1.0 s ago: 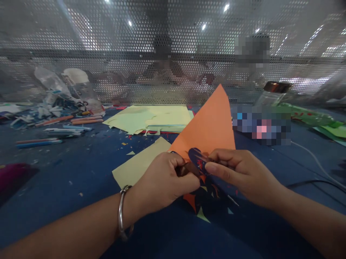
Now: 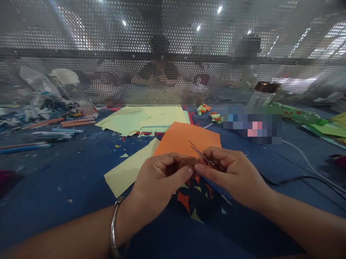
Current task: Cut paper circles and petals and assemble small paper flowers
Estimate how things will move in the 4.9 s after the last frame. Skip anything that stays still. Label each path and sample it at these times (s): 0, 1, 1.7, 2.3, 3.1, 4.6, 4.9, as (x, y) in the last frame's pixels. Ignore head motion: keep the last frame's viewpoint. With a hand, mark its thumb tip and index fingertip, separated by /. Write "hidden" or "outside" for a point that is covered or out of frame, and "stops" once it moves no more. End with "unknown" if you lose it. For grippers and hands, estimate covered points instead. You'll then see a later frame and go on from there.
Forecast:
small thread snips: (208, 160) (201, 166) stops
left hand: (198, 168)/(199, 167) (196, 170)/(196, 175) (194, 173)/(193, 178) (196, 167)/(198, 172) (194, 167)/(192, 174) (193, 172)/(196, 178) (192, 171)/(197, 177)
right hand: (192, 166)/(203, 172) (195, 171)/(203, 183) (197, 170)/(204, 183) (195, 173)/(207, 183) (198, 167)/(208, 182) stops

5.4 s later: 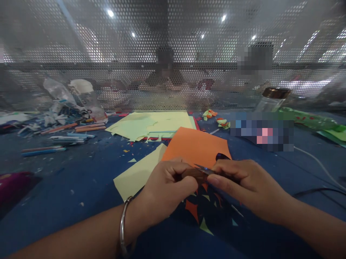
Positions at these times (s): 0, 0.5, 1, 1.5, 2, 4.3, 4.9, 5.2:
small thread snips: (210, 172) (210, 175) (214, 170) (221, 159) (225, 155) (212, 161) (207, 175) (208, 177)
brown cardboard circle template: (195, 176) (194, 178) (197, 182) (183, 193) (183, 193) (183, 193) (183, 193) (185, 195)
left hand: (195, 182)/(207, 186) (192, 184)/(199, 194) (195, 194)/(198, 193) (170, 150)/(168, 148) (182, 136)/(179, 129) unknown
right hand: (207, 176)/(218, 191) (206, 179)/(217, 195) (208, 170)/(225, 190) (214, 161)/(232, 179) (217, 158)/(230, 175) (202, 163)/(215, 173) (201, 180)/(213, 183) (209, 182)/(210, 179)

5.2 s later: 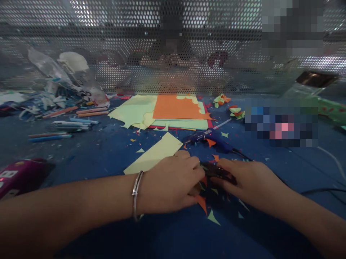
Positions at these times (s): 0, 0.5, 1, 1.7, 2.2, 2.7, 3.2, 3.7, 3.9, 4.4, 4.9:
small thread snips: (217, 171) (219, 172) (220, 172) (219, 172) (220, 173) (226, 166) (227, 178) (216, 172) (216, 172) (216, 172) hidden
brown cardboard circle template: (195, 189) (184, 182) (173, 191) (166, 195) stops
light green paper circle: (171, 166) (171, 166) (171, 166) (171, 166) (170, 166) (172, 167) (188, 167) (202, 183) (202, 180) stops
pale yellow paper strip: (155, 155) (155, 155) (155, 155) (153, 159) (142, 155) stops
left hand: (200, 200)/(196, 183) (169, 172)/(167, 161) (178, 198)/(174, 187) (152, 150)/(149, 149) (170, 164)/(166, 157) (173, 171)/(171, 162) (198, 176)/(186, 158) (215, 189)/(202, 178) (207, 181)/(201, 180) (214, 192)/(206, 184) (212, 185)/(204, 184)
right hand: (218, 176)/(219, 173) (216, 176)/(219, 173) (216, 177)/(217, 168) (215, 176)/(223, 176) (215, 177)/(225, 177) (221, 169)/(233, 173) (221, 179)/(218, 167) (223, 193)/(212, 189) (217, 192)/(211, 192) (215, 187)/(217, 192) (212, 184)/(217, 188)

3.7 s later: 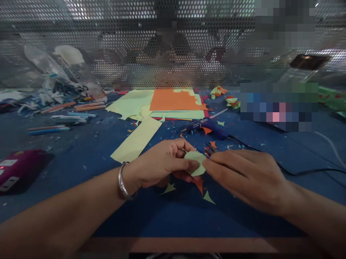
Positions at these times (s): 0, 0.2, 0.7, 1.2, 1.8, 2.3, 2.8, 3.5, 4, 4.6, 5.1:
light green paper circle: (195, 163) (196, 161) (197, 162) (195, 160) (197, 162) (197, 163) (199, 162) (199, 165) (199, 164) (201, 157) (200, 152)
left hand: (207, 166)/(196, 158) (200, 160)/(194, 161) (207, 170)/(200, 164) (205, 163)/(197, 164) (204, 169)/(196, 170) (204, 170)/(193, 174) (208, 167)/(194, 173) (204, 174)/(193, 177) (200, 173)/(195, 172) (199, 159)/(191, 166) (208, 161)/(195, 157)
right hand: (215, 170)/(205, 168) (210, 170)/(204, 172) (208, 166)/(210, 171) (205, 164)/(210, 168) (204, 165)/(210, 173) (203, 168)/(210, 174) (201, 171)/(208, 175) (204, 174)/(210, 179) (211, 172)/(212, 176) (210, 163)/(212, 169) (208, 159)/(210, 165)

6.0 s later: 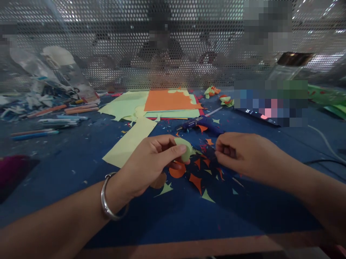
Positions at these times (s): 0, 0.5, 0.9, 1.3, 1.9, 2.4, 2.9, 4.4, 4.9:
small thread snips: (214, 155) (209, 157) (208, 150) (206, 151) (205, 148) (204, 147) (204, 147) (203, 153) (204, 155)
light green paper circle: (184, 148) (191, 152) (191, 150) (186, 145) (189, 147) (190, 148) (192, 154) (190, 160) (189, 162)
left hand: (191, 146)/(186, 156) (202, 151)/(192, 158) (201, 147)/(192, 155) (198, 146)/(190, 148) (197, 147)/(191, 150) (198, 148)/(193, 149) (199, 147)/(191, 156) (202, 155)/(199, 165) (204, 155)/(194, 171)
right hand: (218, 154)/(225, 158) (209, 158)/(215, 164) (201, 155)/(207, 161) (202, 147)/(205, 160) (200, 151)/(205, 157) (201, 150)/(204, 156) (202, 152)/(204, 161) (201, 156)/(208, 167) (202, 157)/(209, 168)

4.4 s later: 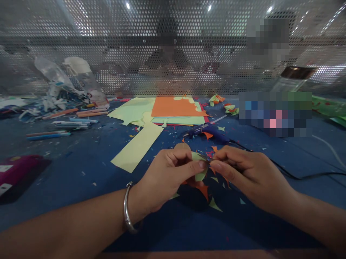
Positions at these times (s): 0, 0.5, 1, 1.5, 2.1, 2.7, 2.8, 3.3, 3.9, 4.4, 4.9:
small thread snips: (212, 160) (213, 162) (213, 163) (212, 166) (213, 167) (217, 156) (218, 156) (218, 156) (211, 154) stops
light green paper circle: (200, 166) (199, 169) (199, 173) (200, 173) (198, 176) (178, 146) (178, 145) (186, 153) (200, 165) stops
left hand: (212, 162)/(208, 172) (214, 162)/(203, 177) (217, 166)/(202, 183) (218, 171)/(203, 184) (217, 176)/(204, 184) (187, 144)/(184, 145) (186, 142)/(183, 145) (196, 149)/(186, 153) (208, 164)/(205, 178) (210, 172)/(212, 175) (205, 169)/(207, 178)
right hand: (211, 163)/(216, 174) (211, 164)/(218, 176) (210, 166)/(218, 177) (209, 166)/(220, 179) (209, 168)/(219, 181) (210, 157)/(224, 164) (213, 157)/(225, 162) (214, 159)/(221, 158) (211, 171)/(207, 175) (208, 170)/(211, 178) (207, 170)/(209, 177)

